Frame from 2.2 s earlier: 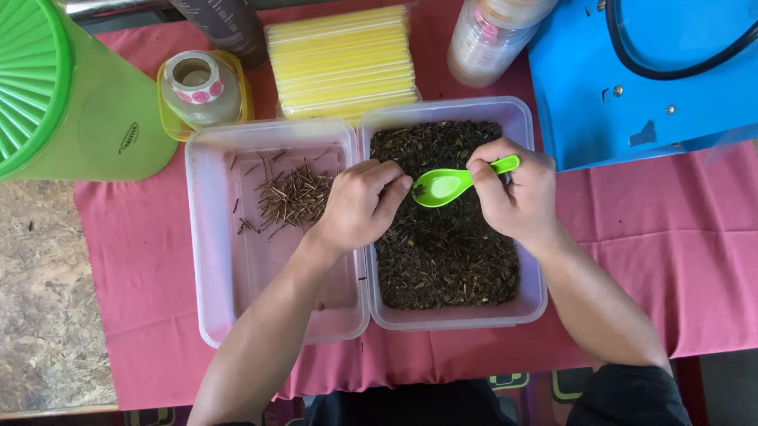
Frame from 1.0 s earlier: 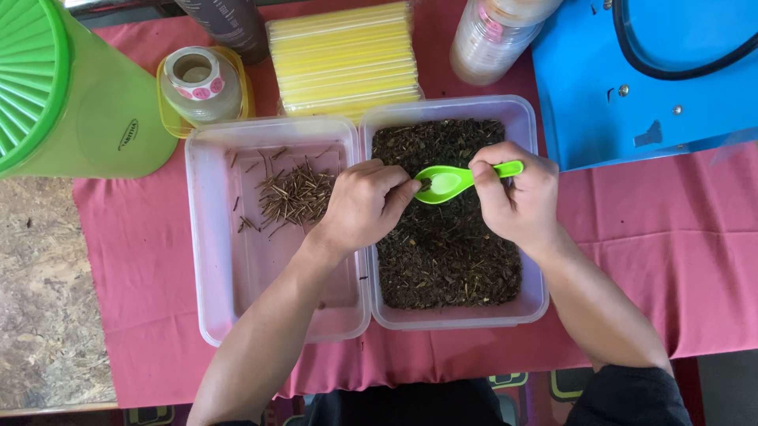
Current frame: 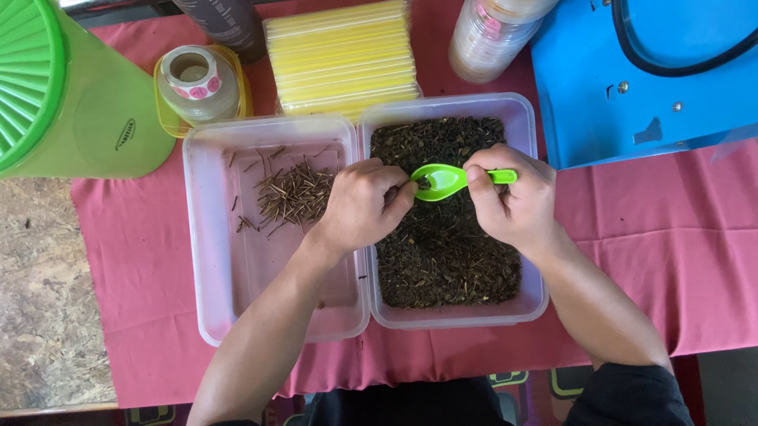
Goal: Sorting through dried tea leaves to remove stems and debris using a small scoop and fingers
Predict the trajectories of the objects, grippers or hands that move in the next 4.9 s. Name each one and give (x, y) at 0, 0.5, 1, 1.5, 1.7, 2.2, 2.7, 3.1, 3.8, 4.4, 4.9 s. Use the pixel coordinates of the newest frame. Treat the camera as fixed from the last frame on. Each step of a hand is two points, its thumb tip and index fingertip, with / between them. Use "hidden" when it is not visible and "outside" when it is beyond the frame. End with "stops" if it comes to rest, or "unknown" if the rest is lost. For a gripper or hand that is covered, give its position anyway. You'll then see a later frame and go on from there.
small green plastic scoop: (454, 180) (453, 183) (458, 175) (464, 174) (464, 178) (459, 174) (451, 173) (441, 162) (438, 166) (438, 170) (442, 179)
left hand: (414, 181)/(398, 201) (420, 187)/(403, 195) (414, 181)/(408, 189) (411, 181)/(411, 177) (412, 182)/(413, 178) (412, 178)/(414, 177) (414, 180)/(412, 180) (420, 177)/(415, 183) (424, 194)/(421, 179) (419, 183)/(418, 183) (373, 179)/(373, 182)
right hand: (470, 156)/(467, 173) (467, 160)/(463, 175) (479, 149)/(472, 165) (478, 164)/(477, 173) (479, 172)/(478, 179) (474, 168)/(473, 173) (472, 178)/(460, 183) (440, 173)/(428, 166) (441, 176)/(430, 175) (436, 182)/(431, 181) (445, 168)/(451, 173)

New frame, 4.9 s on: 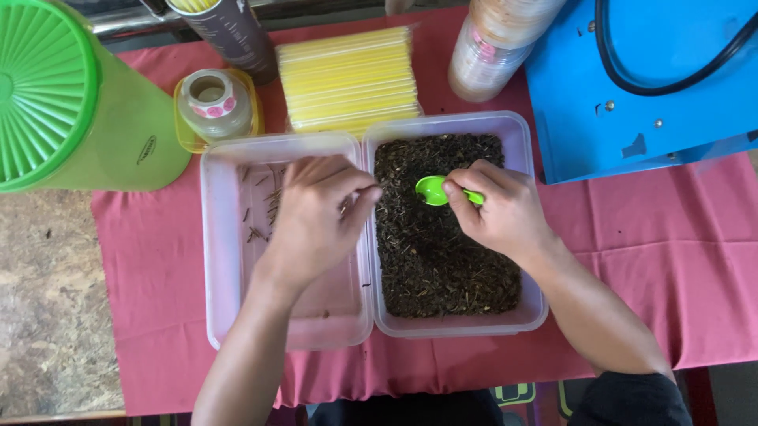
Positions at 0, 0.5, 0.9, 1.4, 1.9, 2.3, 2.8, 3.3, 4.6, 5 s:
small green plastic scoop: (442, 192) (439, 196) (478, 191) (455, 191) (468, 213) (442, 226) (445, 221) (448, 202) (466, 202) (474, 207)
left hand: (377, 191)/(376, 193) (310, 198)/(306, 188) (405, 200)/(406, 197) (395, 186)/(397, 191) (395, 190)/(401, 191) (403, 239)/(411, 196) (407, 230)/(404, 209) (418, 222)/(403, 224) (402, 208)/(398, 219) (403, 210)/(396, 223)
right hand: (445, 181)/(451, 186) (447, 189)/(443, 185) (488, 178)/(495, 185) (460, 177)/(463, 184) (477, 184)/(491, 200) (449, 194)/(457, 205) (457, 187)/(455, 200) (466, 176)/(461, 186) (477, 179)/(480, 192) (482, 177)/(495, 200)

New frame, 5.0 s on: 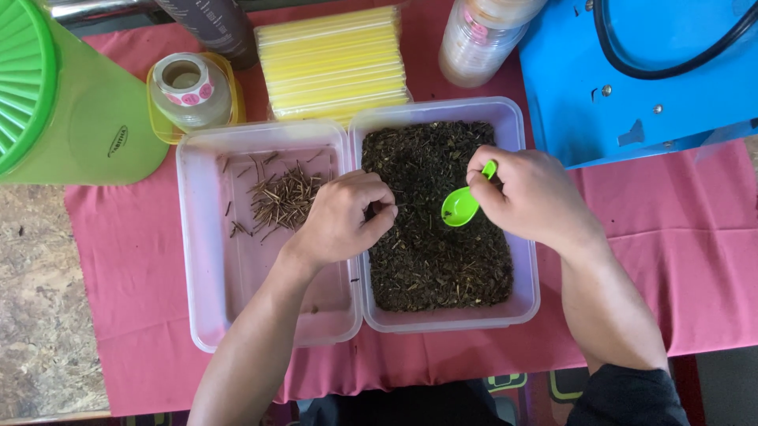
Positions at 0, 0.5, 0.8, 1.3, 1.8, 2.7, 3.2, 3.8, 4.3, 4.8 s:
small green plastic scoop: (464, 200) (448, 208) (447, 211) (448, 218) (441, 223) (443, 183) (440, 183) (436, 191) (438, 190) (442, 186)
right hand: (473, 169)/(486, 193) (452, 180)/(470, 203) (448, 180)/(466, 198) (448, 191)/(467, 207) (437, 192)/(452, 209) (458, 156)/(452, 167) (457, 156)/(450, 165) (451, 165)/(442, 172) (453, 159)/(447, 173) (458, 158)/(452, 171)

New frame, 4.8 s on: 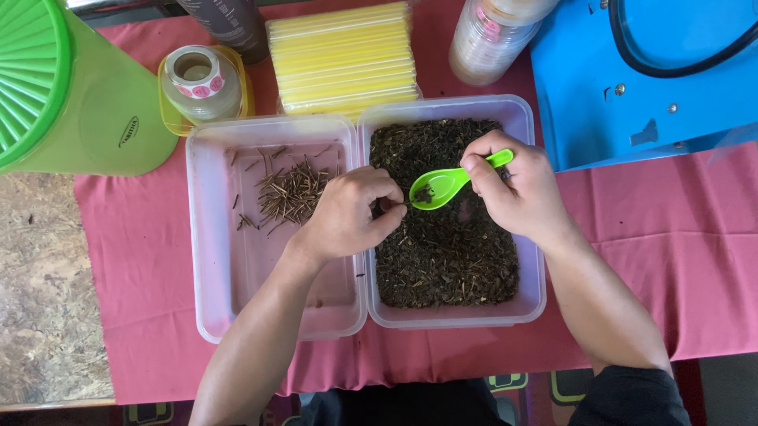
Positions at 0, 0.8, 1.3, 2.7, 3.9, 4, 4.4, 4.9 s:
small green plastic scoop: (451, 182) (439, 194) (440, 200) (436, 201) (437, 191) (437, 190) (438, 184) (447, 179)
left hand: (401, 205)/(396, 210) (303, 200)/(300, 205) (399, 211)/(392, 215) (405, 206)/(402, 202) (370, 184)/(372, 170) (357, 191)/(357, 173) (314, 181)/(310, 172) (398, 169)/(389, 174)
right hand: (468, 155)/(462, 168) (458, 167)/(451, 178) (458, 175)/(450, 184) (450, 178)/(441, 190) (448, 177)/(448, 187) (450, 174)/(448, 185) (451, 167)/(451, 174) (452, 184)/(447, 188)

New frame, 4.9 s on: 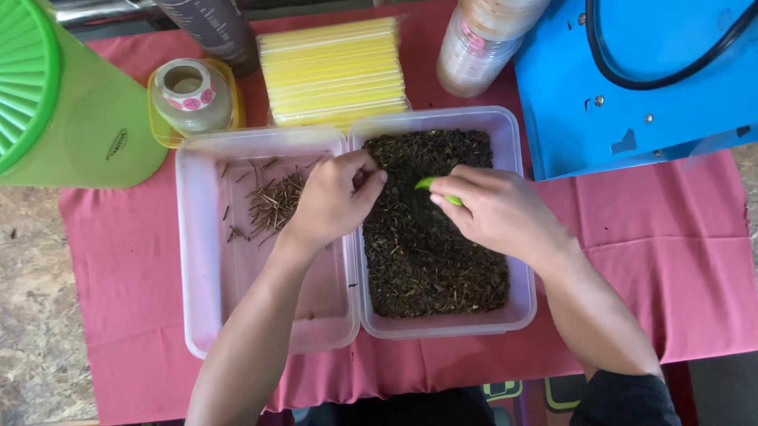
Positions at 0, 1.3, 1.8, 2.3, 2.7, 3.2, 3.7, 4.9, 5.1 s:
small green plastic scoop: (434, 187) (441, 208) (439, 179) (443, 185) (468, 195) (469, 192) (455, 226) (453, 197) (473, 208)
left hand: (386, 178)/(377, 183) (379, 184)/(379, 184) (378, 185)/(380, 185) (377, 182)/(378, 184) (379, 190)/(376, 192) (375, 201)/(366, 195) (370, 200)/(371, 194) (375, 189)/(369, 183) (378, 191)/(371, 183)
right hand: (439, 192)/(434, 196) (428, 196)/(434, 215) (449, 178)/(432, 172) (451, 185)/(450, 186) (476, 197)/(475, 204) (472, 196)/(478, 197) (445, 225)/(466, 244) (463, 161)/(469, 174) (476, 171)/(492, 185)

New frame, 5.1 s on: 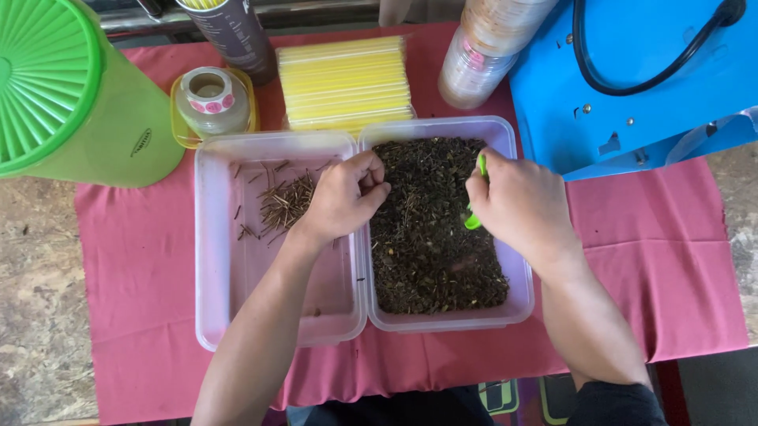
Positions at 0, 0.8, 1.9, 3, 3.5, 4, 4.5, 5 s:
small green plastic scoop: (475, 206) (437, 193) (458, 170) (451, 172) (468, 183) (457, 180) (448, 196) (439, 157)
left hand: (386, 191)/(380, 184) (408, 216)/(392, 209) (403, 196)/(400, 209) (363, 190)/(363, 171) (364, 188)/(363, 175) (363, 189)/(363, 179) (363, 190)/(367, 180) (363, 190)/(371, 187)
right hand: (478, 171)/(492, 185) (440, 160)/(447, 175) (451, 165)/(450, 179) (437, 180)/(444, 193) (475, 158)/(481, 176) (459, 166)/(455, 179) (441, 180)/(451, 192) (453, 160)/(444, 169)

